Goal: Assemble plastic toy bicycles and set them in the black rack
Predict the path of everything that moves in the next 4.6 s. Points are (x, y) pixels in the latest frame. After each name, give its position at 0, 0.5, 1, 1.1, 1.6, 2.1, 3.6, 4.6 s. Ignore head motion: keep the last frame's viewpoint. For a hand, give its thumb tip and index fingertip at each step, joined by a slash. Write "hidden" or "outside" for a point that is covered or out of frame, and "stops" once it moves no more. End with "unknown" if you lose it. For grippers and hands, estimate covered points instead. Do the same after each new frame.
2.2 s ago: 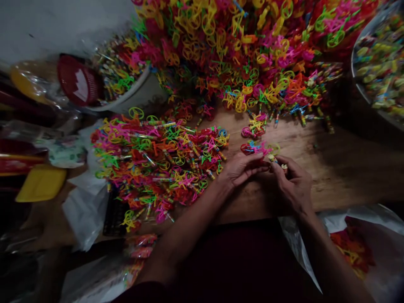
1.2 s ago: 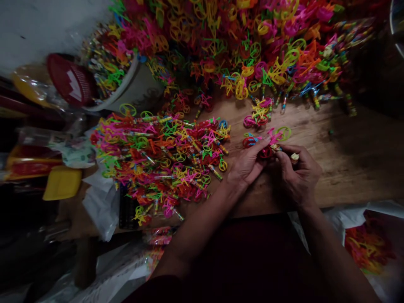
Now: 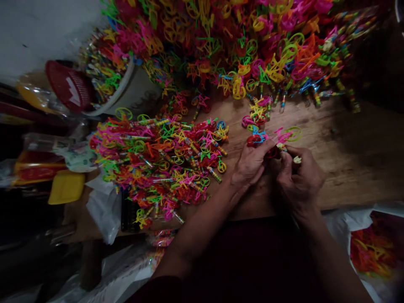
pink toy bicycle with green and red wheels: (282, 139) (282, 138) (279, 138) (280, 137) (290, 139) (290, 148) hidden hidden
blue toy bicycle with red and green wheels: (256, 136) (256, 136) (256, 136) (256, 136) (256, 136) (256, 136) (252, 149) (248, 158)
striped candy tube: (282, 147) (282, 147) (279, 146) (280, 145) (296, 144) (295, 155) hidden hidden
striped candy tube: (297, 160) (301, 159) (288, 154) (290, 153) (313, 157) (316, 168) (281, 153) (269, 162)
left hand: (279, 138)/(278, 143) (279, 136)/(279, 135) (283, 134)/(276, 142) (285, 135)/(276, 143) (289, 145)/(286, 143) (253, 145)/(257, 136) (257, 156)/(251, 150) (252, 161)/(251, 160)
right hand: (285, 154)/(282, 151) (285, 155)/(283, 148) (282, 152)/(277, 151) (282, 151)/(278, 151) (297, 152)/(293, 145) (295, 159)/(292, 152) (259, 154)/(259, 152) (261, 164)/(251, 157)

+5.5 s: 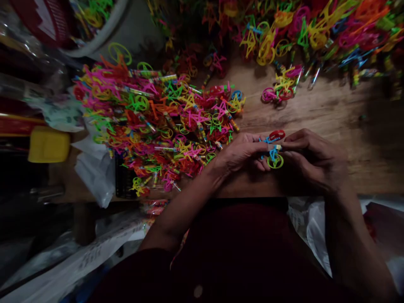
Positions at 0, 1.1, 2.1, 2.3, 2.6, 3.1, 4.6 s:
blue toy bicycle with red and green wheels: (274, 150) (97, 52) hidden hidden hidden hidden hidden
green toy bicycle with yellow and pink wheels: hidden hidden (286, 89) (286, 89) (289, 95) (281, 118) (293, 137)
striped candy tube: hidden hidden hidden hidden (343, 99) (301, 120) (302, 139)
left hand: (285, 146)/(273, 151) (120, 65)/(107, 47) (276, 75)/(278, 74) (274, 73)/(274, 69) (280, 105)/(281, 86) (280, 127)/(280, 117) (296, 142)/(289, 146)
right hand: (286, 153)/(281, 150) (312, 136)/(305, 133) (362, 84)/(357, 73) (358, 83)/(352, 84) (343, 100)/(341, 91) (298, 120)/(294, 117) (304, 138)/(295, 142)

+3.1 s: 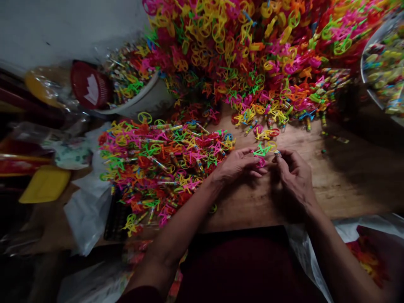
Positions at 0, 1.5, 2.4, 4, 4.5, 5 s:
green toy bicycle with yellow and pink wheels: (263, 154) (274, 169) hidden hidden hidden hidden
yellow toy bicycle with blue fork: hidden hidden hidden (251, 136) (268, 163) (279, 164)
all-yellow toy bicycle: hidden hidden hidden (266, 137) (272, 171) (285, 172)
striped candy tube: (278, 156) (281, 170) hidden hidden hidden hidden
striped candy tube: (341, 140) (341, 140) (341, 140) hidden (278, 177) (295, 177)
left hand: (263, 161)/(263, 153) (277, 173)/(273, 177) (194, 151)/(188, 151) (258, 133)/(244, 136) (280, 145)/(270, 156) (279, 165)/(284, 158)
right hand: (275, 156)/(273, 153) (281, 170)/(277, 173) (287, 163)/(280, 159) unknown

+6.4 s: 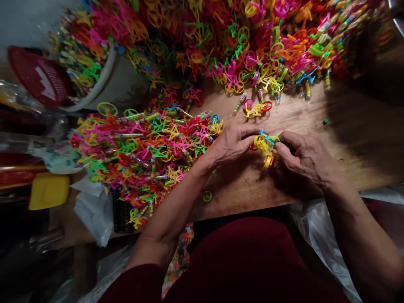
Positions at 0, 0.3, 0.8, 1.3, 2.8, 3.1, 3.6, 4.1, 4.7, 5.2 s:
yellow toy bicycle with blue fork: (263, 141) (262, 142) (266, 145) (251, 131) (260, 135) (261, 135) (268, 130) (266, 132) (264, 130) (265, 128)
all-yellow toy bicycle: (267, 154) (267, 154) (272, 163) (264, 134) (275, 135) (270, 137) (278, 127) (278, 127) (278, 126) (275, 124)
left hand: (263, 137)/(268, 140) (266, 136)/(264, 143) (263, 143)/(265, 147) (257, 126)/(251, 137) (267, 132)/(265, 134) (263, 135)/(265, 138) (267, 133)/(267, 136) (267, 135)/(267, 131) (267, 134)/(266, 132) (262, 133)/(262, 130)
right hand: (277, 145)/(287, 156) (276, 147)/(287, 157) (276, 149)/(286, 160) (267, 148)/(268, 134) (269, 145)/(270, 130) (272, 144)/(270, 135) (276, 135)/(271, 137) (275, 133)/(269, 136) (273, 133)/(268, 138) (271, 131)/(267, 135)

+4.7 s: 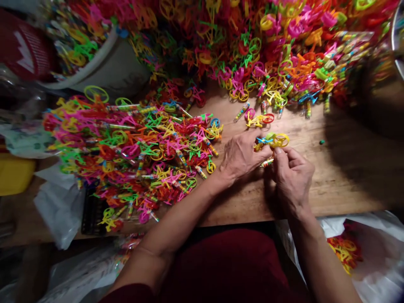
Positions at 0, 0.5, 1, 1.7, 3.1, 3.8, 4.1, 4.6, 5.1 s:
yellow toy bicycle with blue fork: (264, 142) (265, 140) (257, 134) (251, 149) (260, 160) (260, 167) (235, 158) hidden hidden
all-yellow toy bicycle: (279, 141) (276, 138) (269, 142) (289, 140) (289, 140) (289, 140) (289, 140) (289, 140) (294, 139)
striped candy tube: (267, 162) (264, 160) (265, 161) (275, 162) (268, 161) (267, 167) (248, 161) hidden hidden
striped candy tube: (308, 109) (308, 109) (308, 109) (308, 109) (308, 109) (308, 109) (308, 109) (308, 109) (298, 123)
left hand: (267, 146)/(266, 144) (262, 145)/(261, 142) (254, 138)/(254, 141) (251, 150)/(250, 150) (263, 157)/(261, 159) (268, 163)/(259, 167) (240, 150)/(234, 157) (239, 124)/(236, 128) (290, 142)/(288, 136)
right hand: (273, 147)/(267, 150) (272, 145)/(267, 147) (266, 145)/(264, 153) (287, 155)/(283, 152) (273, 169)/(275, 164) (277, 179)/(268, 170) (269, 177)/(263, 163) (319, 146)/(311, 144) (304, 110)/(306, 109)

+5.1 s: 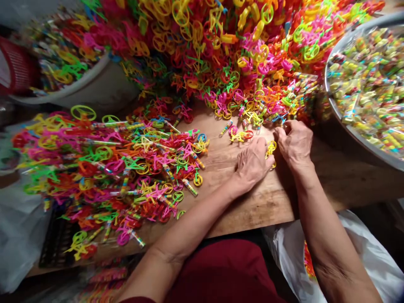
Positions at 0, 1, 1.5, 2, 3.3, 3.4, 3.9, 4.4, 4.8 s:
all-yellow toy bicycle: (271, 152) (243, 169) (248, 177) (239, 182) hidden hidden hidden hidden hidden
yellow toy bicycle with red and pink wheels: (241, 135) (241, 135) (241, 135) (241, 135) (239, 124) (231, 125) (240, 162) (249, 169) (250, 174)
striped candy tube: (271, 140) (250, 173) (255, 175) (245, 181) hidden hidden hidden hidden hidden
striped candy tube: (292, 125) (292, 125) (292, 125) (292, 125) (291, 124) (281, 132) (251, 165) (256, 170) (258, 176)
left hand: (268, 155)/(266, 150) (245, 173)/(244, 175) (253, 182)/(247, 184) (242, 184)/(241, 186) (230, 131)/(236, 130) (230, 131)/(233, 132) (244, 166)/(246, 167) (253, 174)/(254, 175) (255, 179)/(255, 180)
right hand: (278, 128)/(280, 127) (253, 171)/(251, 169) (257, 174)/(255, 175) (248, 181)/(244, 181) (289, 131)/(287, 129) (284, 138)/(281, 133) (256, 167)/(254, 161) (259, 171)/(257, 166) (265, 179)/(260, 174)

